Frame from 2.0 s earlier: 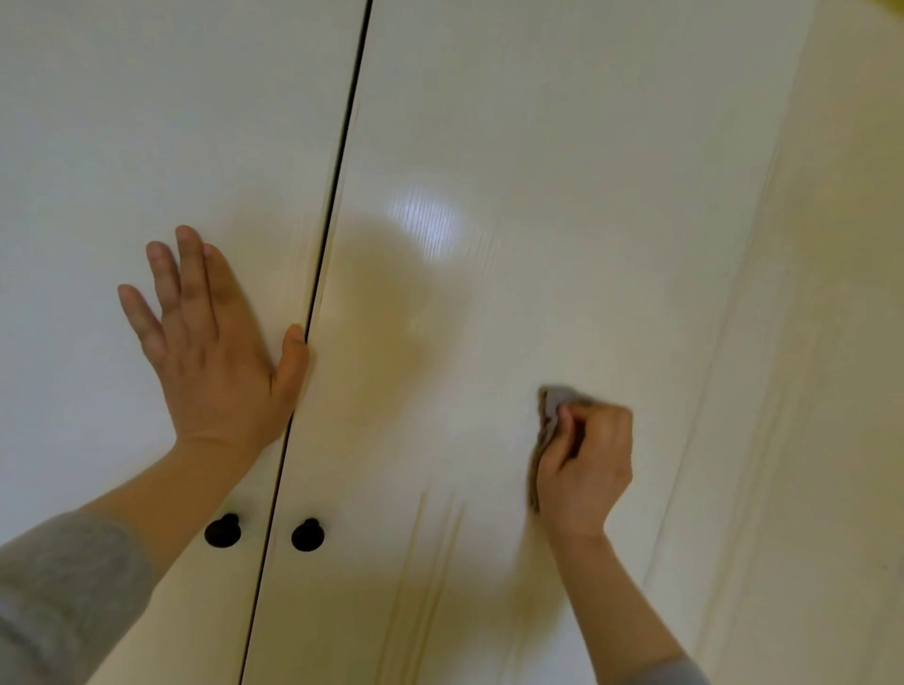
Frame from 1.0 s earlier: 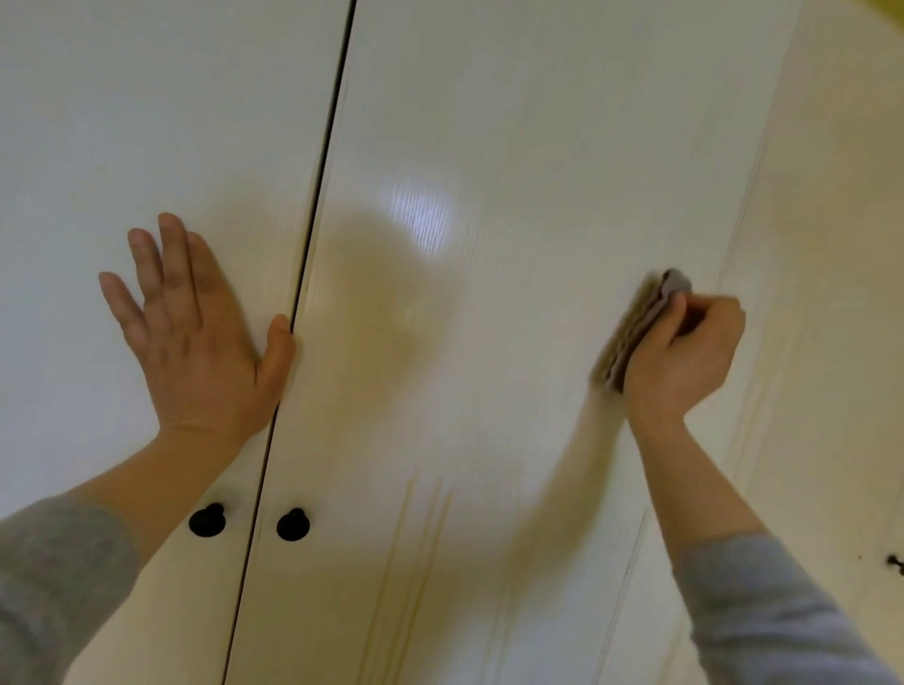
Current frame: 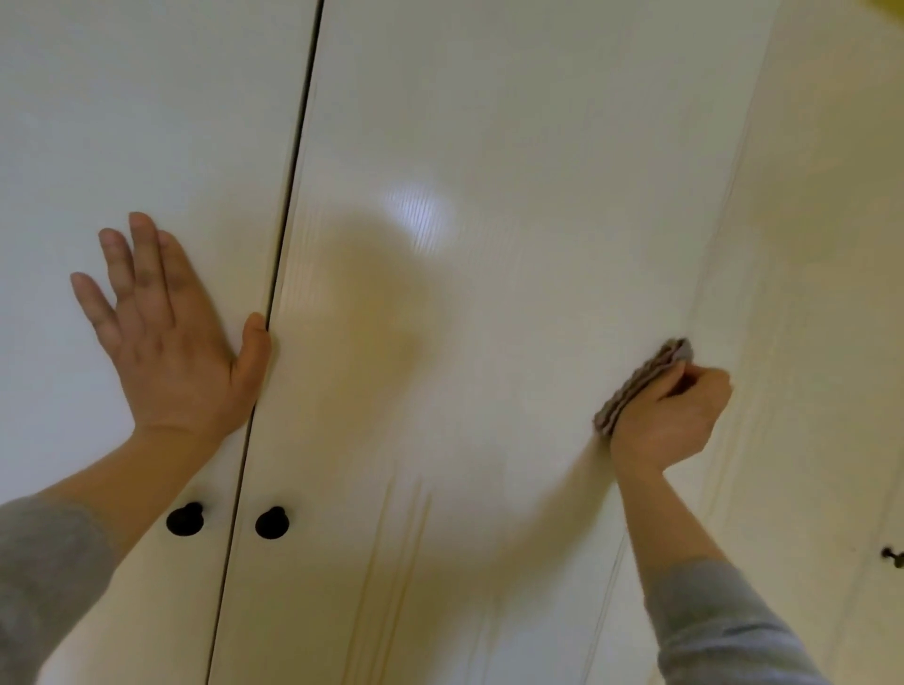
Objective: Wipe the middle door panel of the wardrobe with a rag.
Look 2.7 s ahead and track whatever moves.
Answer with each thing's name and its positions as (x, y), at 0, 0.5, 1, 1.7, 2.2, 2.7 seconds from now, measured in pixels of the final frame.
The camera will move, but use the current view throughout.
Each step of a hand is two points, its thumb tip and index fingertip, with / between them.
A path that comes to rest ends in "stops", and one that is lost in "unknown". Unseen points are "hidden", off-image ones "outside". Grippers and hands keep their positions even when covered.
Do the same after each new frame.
gray and mauve rag: (641, 383) (550, 504) (324, 468) (305, 562) (369, 499) (463, 421)
left hand: (251, 309)/(157, 231) (237, 324)/(158, 243) (169, 438)/(117, 356) stops
right hand: (683, 369)/(675, 380) (594, 463)/(584, 473) (343, 428)/(336, 443) (302, 548)/(314, 552) (383, 482)/(368, 488) (489, 397)/(483, 396)

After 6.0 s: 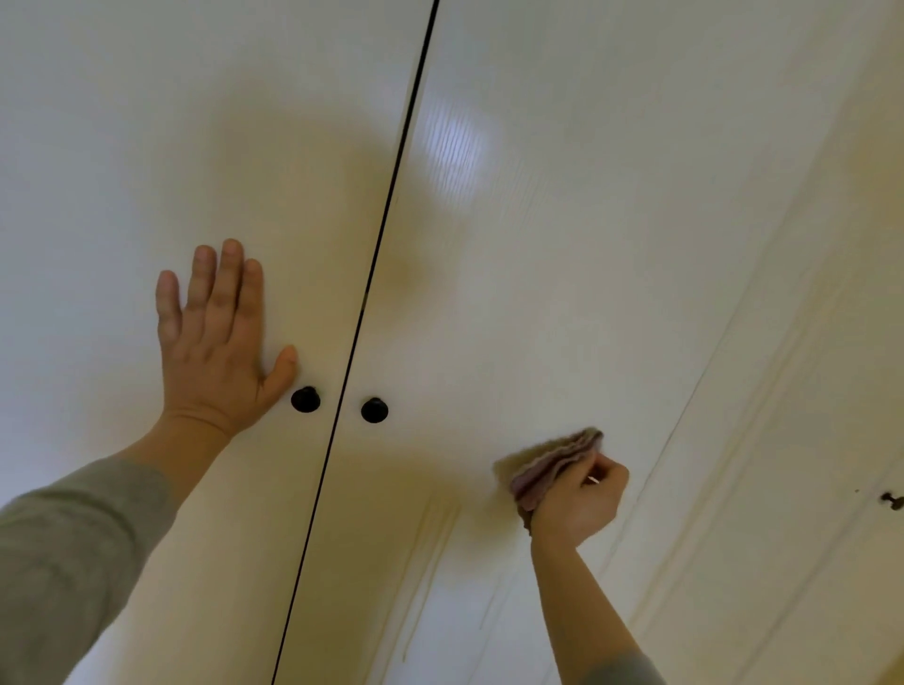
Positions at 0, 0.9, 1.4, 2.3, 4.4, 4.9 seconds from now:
gray and mauve rag: (551, 469) (316, 534) (411, 453) (402, 592) hidden hidden
left hand: (291, 333)/(244, 251) (285, 417)/(265, 353) (282, 417)/(261, 351) (282, 417)/(260, 352) (299, 455)/(260, 402) (300, 457)/(264, 405)
right hand: (595, 453)/(584, 459) (312, 531)/(315, 530) (433, 427)/(425, 431) (406, 583)/(403, 587) unknown

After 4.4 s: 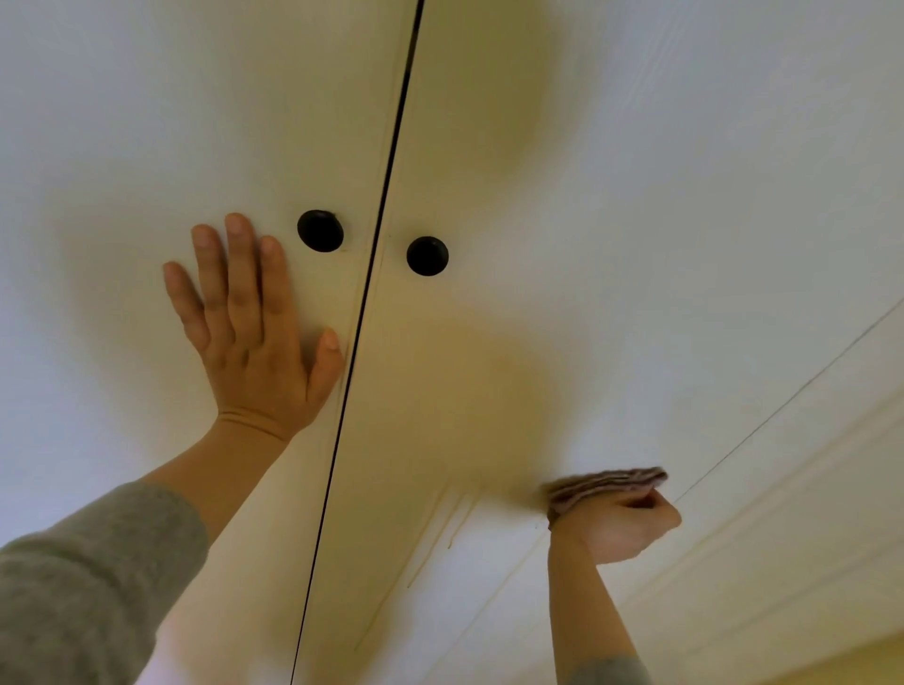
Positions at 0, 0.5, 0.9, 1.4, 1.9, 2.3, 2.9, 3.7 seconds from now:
gray and mauve rag: hidden hidden hidden (607, 477) (459, 412) (412, 411) (363, 533) (445, 486)
left hand: (326, 318)/(259, 233) (328, 321)/(266, 238) (326, 319)/(264, 236) (322, 311)/(255, 225) (315, 406)/(283, 336) (308, 397)/(281, 333) stops

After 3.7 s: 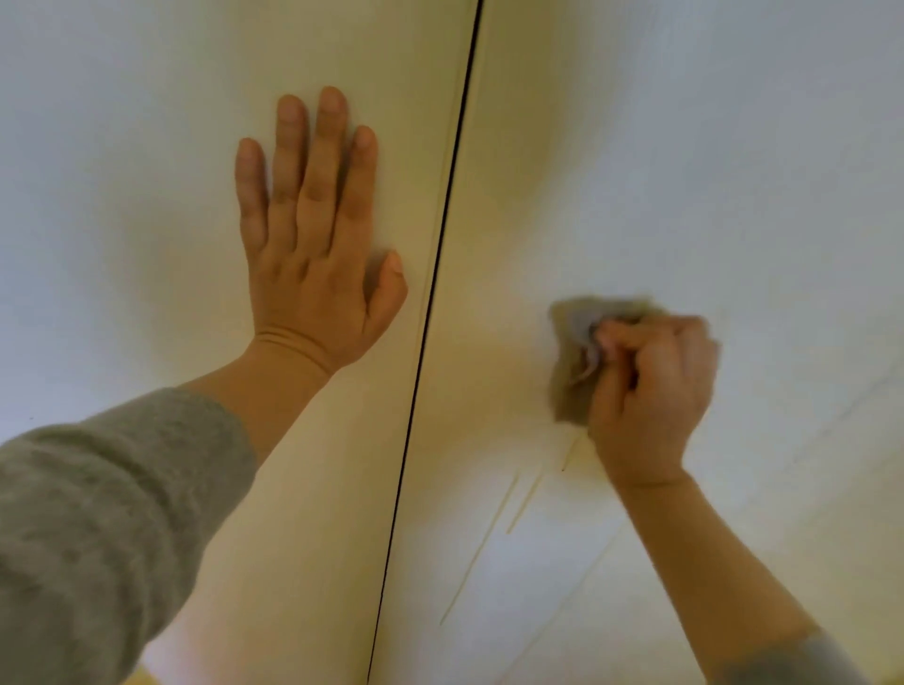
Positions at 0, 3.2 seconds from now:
gray and mauve rag: (582, 347) (703, 454)
right hand: (620, 325)/(610, 329) (773, 451)/(755, 446)

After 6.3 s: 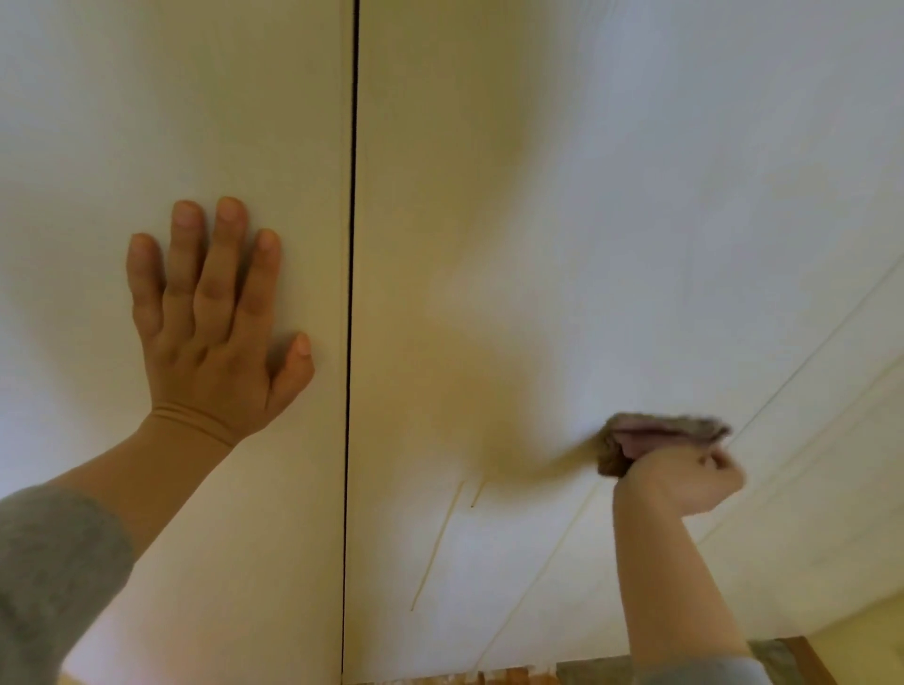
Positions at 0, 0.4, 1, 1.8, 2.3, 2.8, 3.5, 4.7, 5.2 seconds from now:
gray and mauve rag: hidden hidden (641, 481) hidden hidden outside (579, 642) (469, 595) (380, 453)

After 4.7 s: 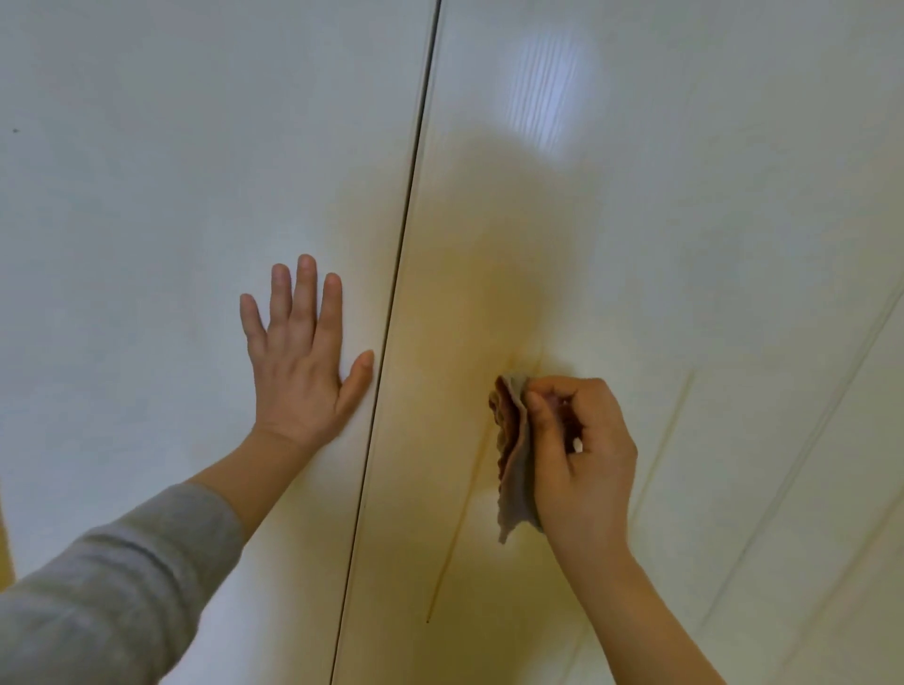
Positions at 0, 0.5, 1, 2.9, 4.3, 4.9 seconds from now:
gray and mauve rag: (514, 452) (428, 277) (494, 338) (607, 435) (742, 417) (668, 516)
left hand: (366, 339)/(324, 267) (344, 339)/(326, 269) (350, 344)/(325, 268) stops
right hand: (541, 394)/(530, 395) (425, 247)/(430, 240) (505, 310)/(488, 312) (625, 414)/(610, 402) (829, 378)/(800, 398) (723, 485)/(710, 493)

